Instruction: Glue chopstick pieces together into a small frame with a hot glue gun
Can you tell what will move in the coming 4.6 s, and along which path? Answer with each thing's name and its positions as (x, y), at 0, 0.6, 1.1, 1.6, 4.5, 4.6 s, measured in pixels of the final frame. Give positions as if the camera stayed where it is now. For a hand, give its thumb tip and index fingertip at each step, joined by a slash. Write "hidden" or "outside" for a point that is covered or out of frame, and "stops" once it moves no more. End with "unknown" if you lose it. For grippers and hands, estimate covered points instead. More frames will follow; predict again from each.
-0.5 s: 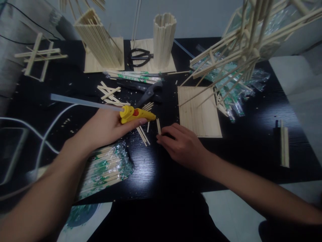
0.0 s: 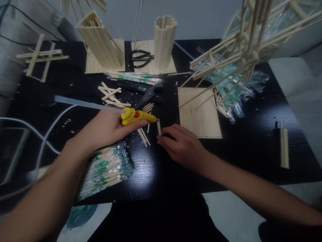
yellow hot glue gun: (135, 116) (133, 111) (132, 110) (134, 121) (143, 124) (144, 124)
left hand: (145, 124)/(138, 124) (141, 117)/(130, 124) (141, 116)/(130, 121) (141, 130)/(132, 131) (150, 132)/(138, 133) (152, 133)/(139, 133)
right hand: (162, 139)/(160, 141) (162, 139)/(160, 141) (173, 136)/(164, 134) (173, 131)/(169, 131) (173, 130)/(170, 128) (173, 130)/(169, 128)

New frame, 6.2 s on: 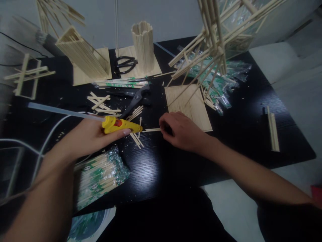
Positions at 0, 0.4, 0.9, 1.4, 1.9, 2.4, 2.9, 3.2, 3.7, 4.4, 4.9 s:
yellow hot glue gun: (119, 125) (130, 127) (135, 128) (136, 127) (138, 127) (138, 127) (138, 128) (139, 128) (135, 127) (140, 129) (132, 127)
pair of short chopstick pieces: (152, 130) (154, 129) (157, 129) (158, 129) (159, 130) (159, 130) (160, 129) (160, 129) (158, 129) (160, 129) (156, 130)
left hand: (129, 135)/(124, 134) (137, 135)/(128, 138) (144, 135)/(131, 138) (145, 135)/(138, 134) (147, 134)/(138, 135) (146, 134)/(138, 134) (147, 134)/(136, 135) (147, 134)/(133, 136) (142, 134)/(131, 137) (148, 135)/(135, 137) (141, 134)/(129, 137)

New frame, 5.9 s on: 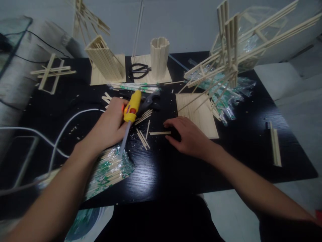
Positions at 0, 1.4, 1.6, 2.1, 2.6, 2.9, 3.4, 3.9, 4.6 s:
left hand: (131, 118)/(131, 109) (149, 131)/(149, 134) (151, 133)/(151, 132) (155, 132)/(154, 136) stops

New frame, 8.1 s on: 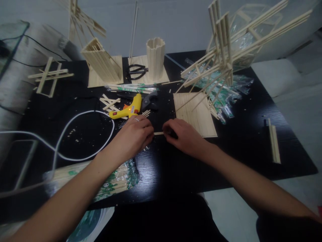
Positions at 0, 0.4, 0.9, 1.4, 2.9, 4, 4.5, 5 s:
pair of short chopstick pieces: (159, 134) (159, 134) (159, 133) (159, 133) (156, 128) stops
right hand: (167, 134)/(164, 133) (168, 134)/(165, 133) (167, 134)/(164, 132) (169, 134)/(163, 131) (158, 138)/(157, 138) stops

